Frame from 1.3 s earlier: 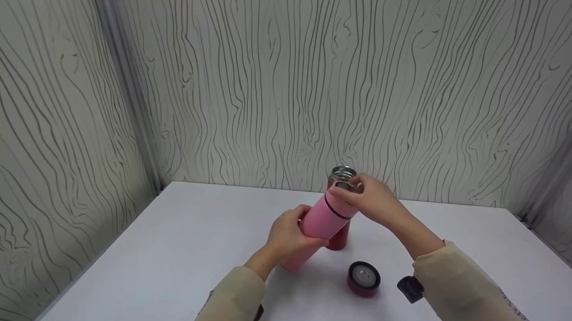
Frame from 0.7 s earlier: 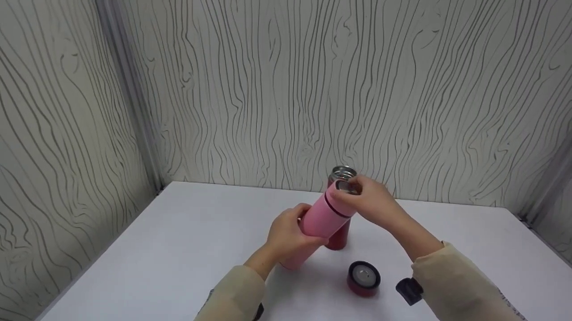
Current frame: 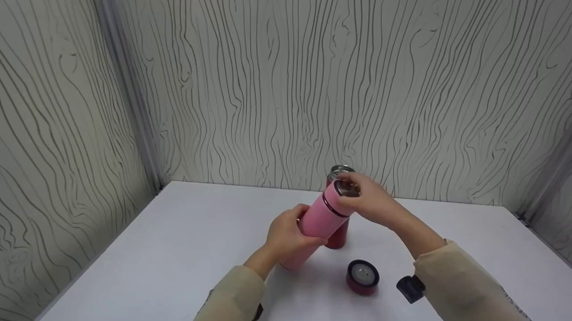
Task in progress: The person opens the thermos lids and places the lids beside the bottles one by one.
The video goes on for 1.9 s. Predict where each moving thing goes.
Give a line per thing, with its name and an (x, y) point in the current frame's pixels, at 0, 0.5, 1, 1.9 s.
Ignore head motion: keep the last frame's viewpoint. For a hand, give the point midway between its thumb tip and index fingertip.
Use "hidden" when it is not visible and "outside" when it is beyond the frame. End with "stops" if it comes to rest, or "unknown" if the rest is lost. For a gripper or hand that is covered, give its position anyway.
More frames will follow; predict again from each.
pink thermos bottle: (311, 233) (311, 230) (309, 230) (305, 222)
pink thermos lid: (341, 197) (340, 195) (339, 194) (348, 184)
left hand: (328, 232) (328, 228) (327, 228) (319, 222)
right hand: (344, 193) (344, 191) (344, 191) (353, 184)

